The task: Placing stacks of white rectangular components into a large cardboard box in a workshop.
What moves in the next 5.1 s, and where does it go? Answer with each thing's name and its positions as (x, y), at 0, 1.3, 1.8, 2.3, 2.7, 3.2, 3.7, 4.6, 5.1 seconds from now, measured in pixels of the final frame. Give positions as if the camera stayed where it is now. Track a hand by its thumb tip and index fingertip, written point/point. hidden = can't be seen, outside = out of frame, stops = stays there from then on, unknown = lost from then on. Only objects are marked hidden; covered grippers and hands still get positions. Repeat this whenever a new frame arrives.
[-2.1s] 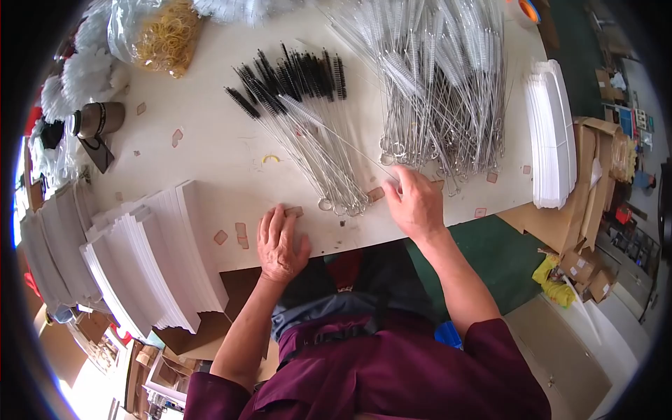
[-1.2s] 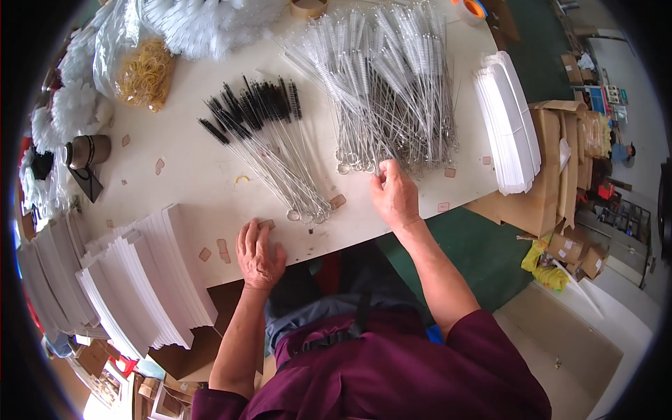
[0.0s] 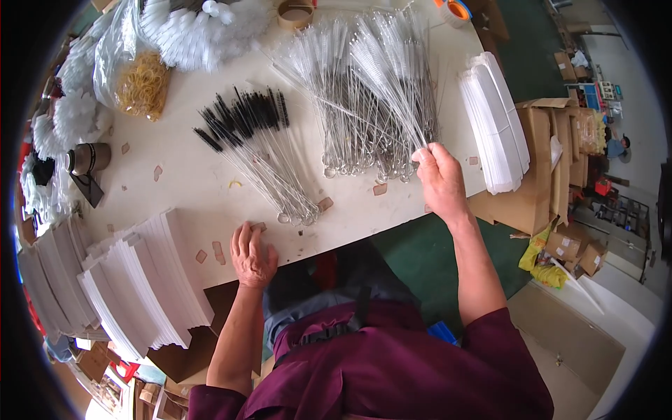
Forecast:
small bunch of clear-bristled wire brushes: (397, 92) (368, 94) hidden hidden hidden hidden hidden hidden hidden
large pile of clear-bristled wire brushes: (359, 103) (359, 103) (359, 103) (365, 90) (367, 89) (368, 90) (364, 89) (356, 88) (350, 89)
right hand: (421, 152)/(418, 161) (380, 147)/(385, 130) (391, 148)/(406, 127) (392, 138)/(410, 109) (388, 132)/(414, 101) (405, 113)/(412, 104) (391, 115)/(397, 104) (394, 98)/(411, 80) (396, 91)/(405, 81)

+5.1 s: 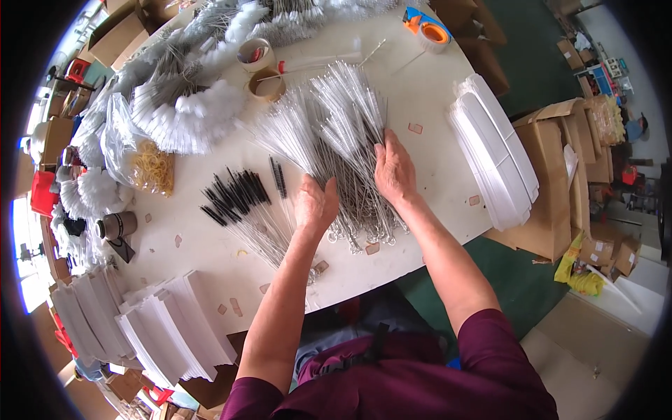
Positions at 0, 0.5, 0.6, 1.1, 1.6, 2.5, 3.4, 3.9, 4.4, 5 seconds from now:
large pile of clear-bristled wire brushes: (336, 149) (349, 155) (359, 151) (330, 172) stops
bunch of black-bristled wire brushes: (254, 220) (254, 220) (254, 220) (257, 224) (266, 203) (243, 221) stops
left hand: (335, 178)/(317, 185) (333, 189)/(303, 196) (333, 194)/(305, 185) (245, 295)/(228, 288) (252, 292)/(233, 286) (247, 287)/(231, 285) (250, 283)/(238, 281) (248, 285)/(237, 283) (248, 286)/(236, 283) (196, 377)/(182, 376)
right hand: (380, 144)/(390, 129) (389, 136)/(402, 123) (406, 132)/(420, 119) (284, 248)/(295, 205) (280, 220)/(290, 190) (256, 268)/(241, 255) (257, 259)/(243, 246) (258, 263)/(244, 249) (260, 263)/(247, 249) (264, 258)/(253, 243)

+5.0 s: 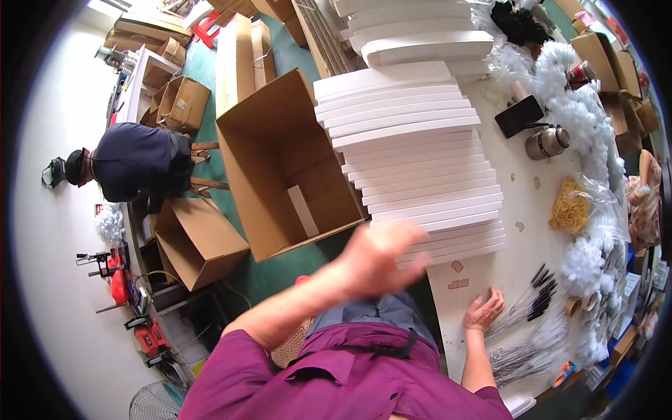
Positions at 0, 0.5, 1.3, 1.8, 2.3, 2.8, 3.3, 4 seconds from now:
small stack of long white boxes: (397, 112) (406, 112) (416, 125) (419, 147) (419, 153) (428, 160) (427, 158) (429, 123)
single long white box: (382, 80) (382, 80) (382, 80) (382, 80) (393, 91) (403, 121) (407, 130) (433, 106)
left hand: (420, 259)/(423, 234) (351, 150)/(342, 99) (367, 151)/(355, 118) (363, 133)/(334, 98) (341, 96)/(335, 110) (361, 130)/(352, 135) (389, 160)/(373, 141) (395, 177)/(369, 123)
right hand: (480, 297)/(493, 289) (481, 291)/(492, 286) (486, 289)/(498, 289) (511, 289)/(517, 288) (457, 195)/(463, 189) (433, 165)/(436, 164) (423, 165)/(434, 166) (429, 159)/(434, 150)

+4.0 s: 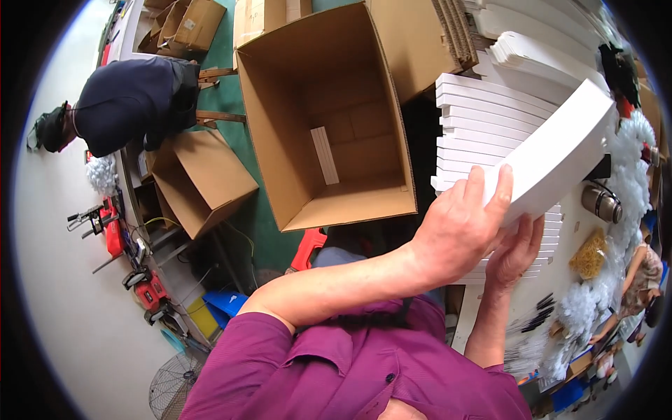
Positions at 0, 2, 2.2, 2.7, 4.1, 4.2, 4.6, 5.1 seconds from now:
small stack of long white boxes: (541, 173) (363, 159) (369, 162) (362, 156) (349, 156) stops
single long white box: (546, 149) (350, 161) (357, 163) (348, 158) hidden hidden hidden hidden
wide stack of long white boxes: (528, 247) (528, 247) (528, 247) (528, 247) (528, 247) (528, 247) (503, 222) (497, 213)
left hand: (499, 228)/(504, 168) (363, 181)/(350, 179) (370, 185)/(357, 187) (361, 185)/(351, 188) (398, 153)/(395, 145) (420, 151)/(405, 136) (457, 145)/(437, 141) (460, 169)/(446, 161)
right hand: (528, 213)/(529, 194) (362, 167)/(377, 162) (370, 174)/(382, 168) (367, 166)/(376, 156) (376, 228)/(382, 215) (420, 251)/(427, 243) (491, 270)/(493, 261) (504, 265)/(498, 257)

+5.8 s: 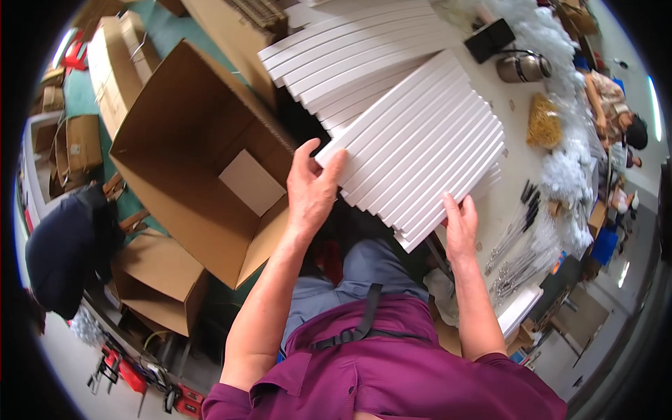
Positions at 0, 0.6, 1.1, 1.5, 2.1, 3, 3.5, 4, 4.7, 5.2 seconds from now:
wide stack of long white boxes: (415, 147) (429, 150) (432, 151) (434, 155) (437, 162) (209, 215) (252, 190) (260, 173) (267, 170) (273, 174)
left hand: (341, 154)/(318, 143) (365, 160)/(332, 155) (374, 165)/(340, 166) (390, 180)/(371, 173) (408, 205)/(398, 180) (223, 263)/(225, 247) (248, 213)/(257, 213) (259, 192)/(266, 194) (267, 192)/(272, 188) (278, 196)/(282, 195)
right hand: (450, 195)/(448, 191) (442, 191)/(443, 189) (446, 189)/(449, 190) (457, 189)/(450, 185) (471, 195)/(457, 191) (255, 190)/(273, 181) (274, 175)/(302, 172) (280, 162)/(302, 157) (286, 161)/(302, 153) (291, 167)/(307, 157)

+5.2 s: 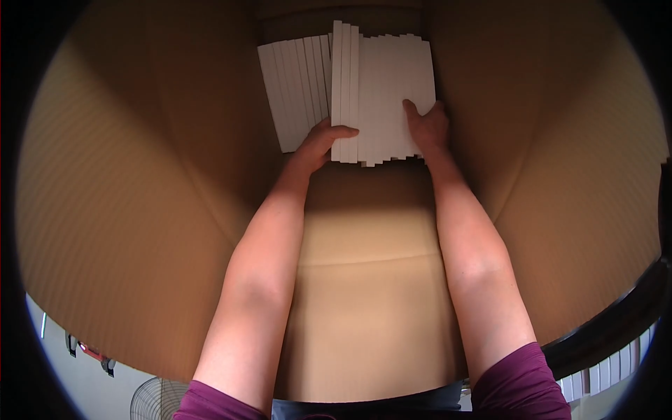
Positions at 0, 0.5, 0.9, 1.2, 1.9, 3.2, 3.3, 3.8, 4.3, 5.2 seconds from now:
wide stack of long white boxes: (382, 97) (388, 90) (391, 83) (391, 81) (403, 84) (425, 96) (429, 97) (427, 100) (422, 100) (420, 98)
left hand: (354, 130)/(351, 121) (366, 129)/(353, 123) (366, 128)/(342, 119) (362, 130)/(338, 119) (356, 129)/(336, 117) (339, 117)/(312, 109) (333, 116)/(305, 108) (338, 117)/(300, 103) (343, 119)/(304, 107) (372, 136)/(361, 132)
right hand: (406, 101)/(432, 107) (412, 106)/(448, 101) (422, 122)/(450, 109) (430, 132)/(437, 125) (435, 135)/(442, 130) (427, 103)/(441, 96) (442, 90)/(460, 77) (414, 91)/(427, 80) (390, 134)/(401, 134) (398, 150)/(398, 145)

